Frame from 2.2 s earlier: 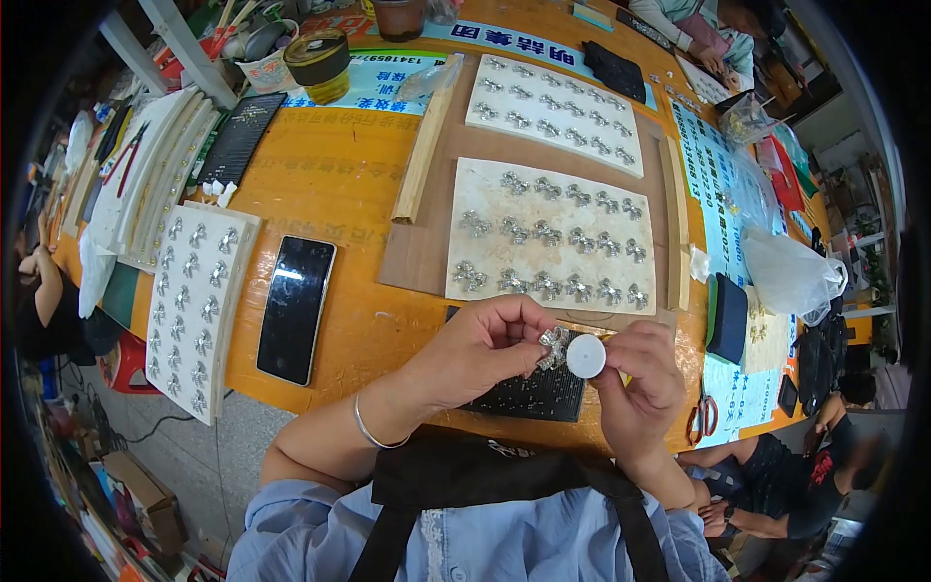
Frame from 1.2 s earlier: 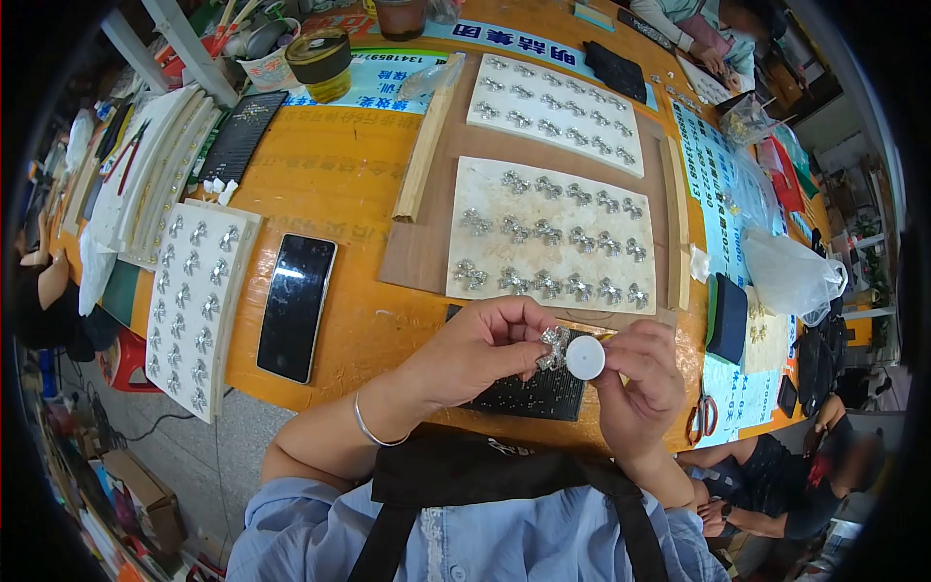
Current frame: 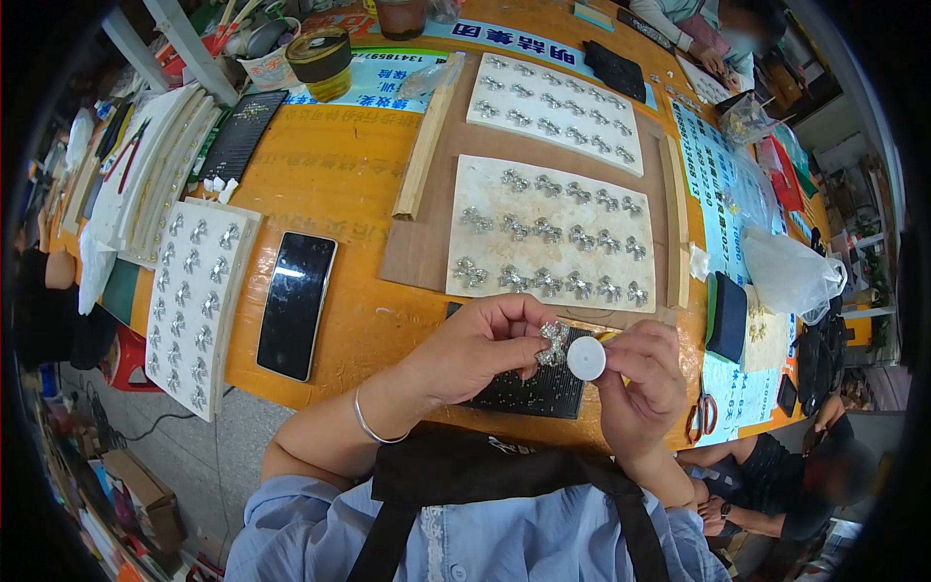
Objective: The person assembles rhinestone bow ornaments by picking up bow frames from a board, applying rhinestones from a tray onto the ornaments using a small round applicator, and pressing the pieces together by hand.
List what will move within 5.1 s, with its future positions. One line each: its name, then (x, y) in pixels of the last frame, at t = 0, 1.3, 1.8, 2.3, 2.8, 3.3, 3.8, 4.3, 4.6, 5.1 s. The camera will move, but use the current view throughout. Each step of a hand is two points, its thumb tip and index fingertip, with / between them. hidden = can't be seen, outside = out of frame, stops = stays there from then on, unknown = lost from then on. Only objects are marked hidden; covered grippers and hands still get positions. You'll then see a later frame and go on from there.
silver bow ornament: (553, 343) (549, 337) (537, 322) (479, 259) (464, 261) (463, 265) (456, 263) (468, 264) stops
small round white applicator: (586, 358) (578, 369) (590, 374) (497, 376) (483, 370) (481, 378) (484, 366) (486, 357) stops
left hand: (542, 341)/(551, 335) (536, 338)/(552, 322) (527, 320)/(541, 300) (466, 267)/(481, 249) (453, 268)/(465, 249) (453, 274)/(466, 251) (445, 276)/(459, 261) (457, 276)/(469, 251) stops
right hand: (594, 360)/(601, 356) (588, 368)/(595, 369) (594, 375)/(604, 375) (513, 388)/(511, 377) (501, 378)/(494, 368) (500, 386)/(493, 376) (502, 376)/(495, 366) (504, 367)/(496, 354) (505, 367)/(496, 357) (502, 362)/(494, 349)

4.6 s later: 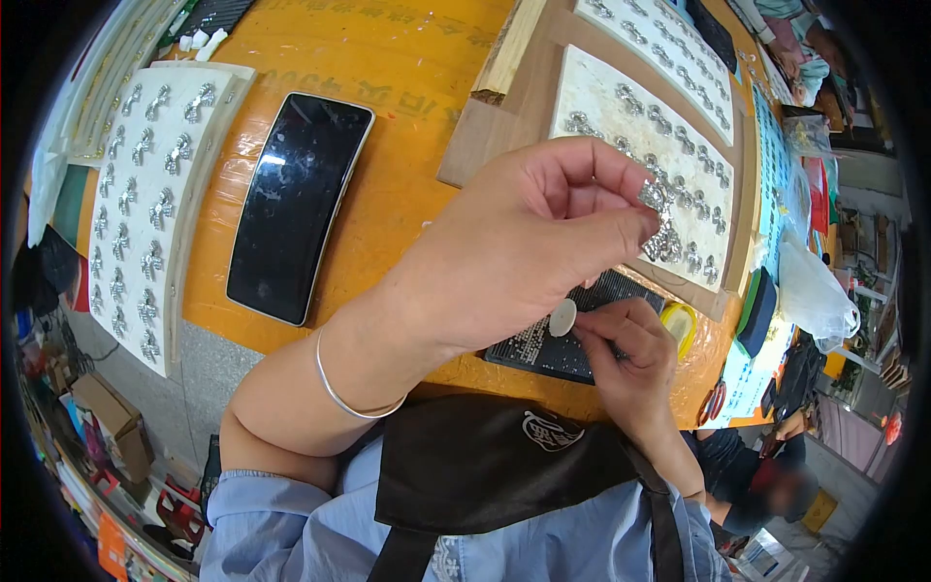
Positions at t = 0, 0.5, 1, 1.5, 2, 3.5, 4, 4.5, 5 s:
silver bow ornament: (655, 208) (655, 207) (653, 207) (654, 203) (657, 206) (635, 360) (633, 391) (626, 371) (629, 355)
small round white applicator: (561, 317) (564, 310) (579, 292) (570, 301) hidden (649, 312) (654, 314) (652, 320) (663, 329)
left hand: (642, 225)/(651, 187) (636, 224)/(648, 186) (639, 220)/(648, 182) (642, 220)/(652, 185) (646, 226)/(660, 188) (615, 355)/(635, 348) (616, 378)/(632, 380) (604, 361)/(623, 354) (610, 350)/(630, 342)
right hand: (586, 331)/(584, 319) (586, 325)/(584, 309) (601, 300)/(598, 286) (591, 305)/(588, 293) (592, 290)/(591, 278) (655, 331)/(647, 327) (661, 332)/(652, 332) (659, 336)/(650, 336) (669, 345)/(661, 333)

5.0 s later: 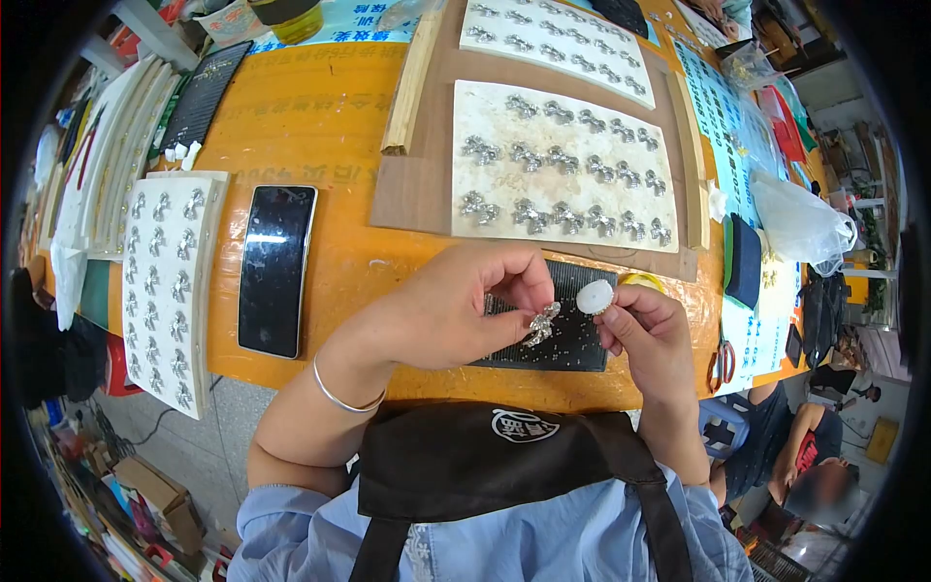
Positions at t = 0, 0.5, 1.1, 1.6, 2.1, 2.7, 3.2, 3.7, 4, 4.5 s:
silver bow ornament: (543, 323) (541, 277) (554, 298) (548, 294) (535, 269) (535, 262) stops
small round white applicator: (595, 297) (622, 294) (605, 286) (608, 266) (590, 266) (584, 272) (581, 264) stops
left hand: (524, 324)/(536, 311) (531, 281)/(536, 262) (540, 300)/(554, 282) (532, 289)/(544, 275) (524, 269)/(535, 248) (519, 265)/(534, 250) (525, 264)/(536, 249) (521, 264)/(530, 249) (518, 261)/(530, 249) (514, 258)/(527, 249)
right hand: (605, 309)/(596, 301) (619, 313)/(619, 297) (604, 306)/(607, 287) (605, 283)/(610, 265) (591, 280)/(594, 266) (586, 284)/(586, 270) (584, 277)/(581, 260) stops

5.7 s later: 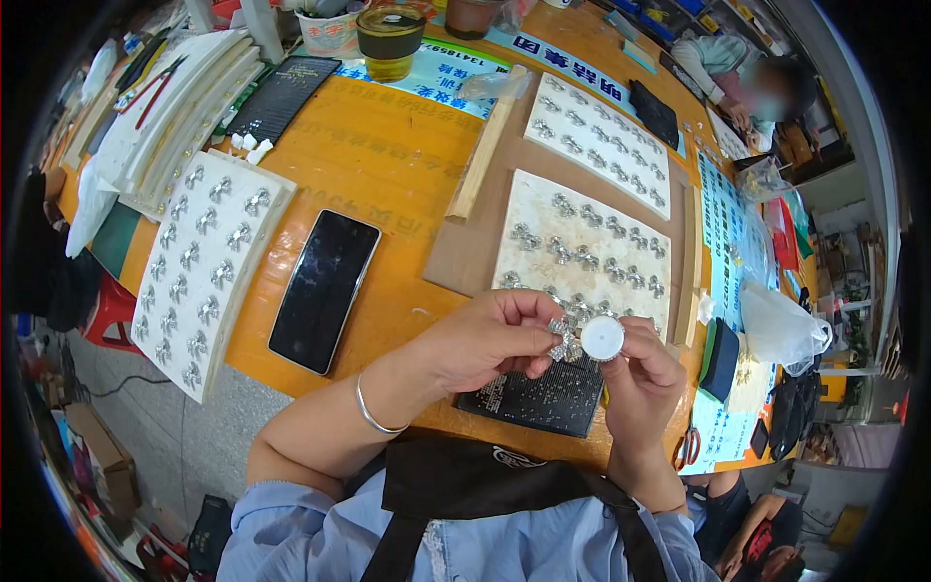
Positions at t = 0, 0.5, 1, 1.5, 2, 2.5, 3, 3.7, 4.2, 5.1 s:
small round white applicator: (602, 338) (603, 329) (598, 328) (595, 327) (615, 332) (601, 352) (593, 352) (591, 351) (589, 355) (598, 354)

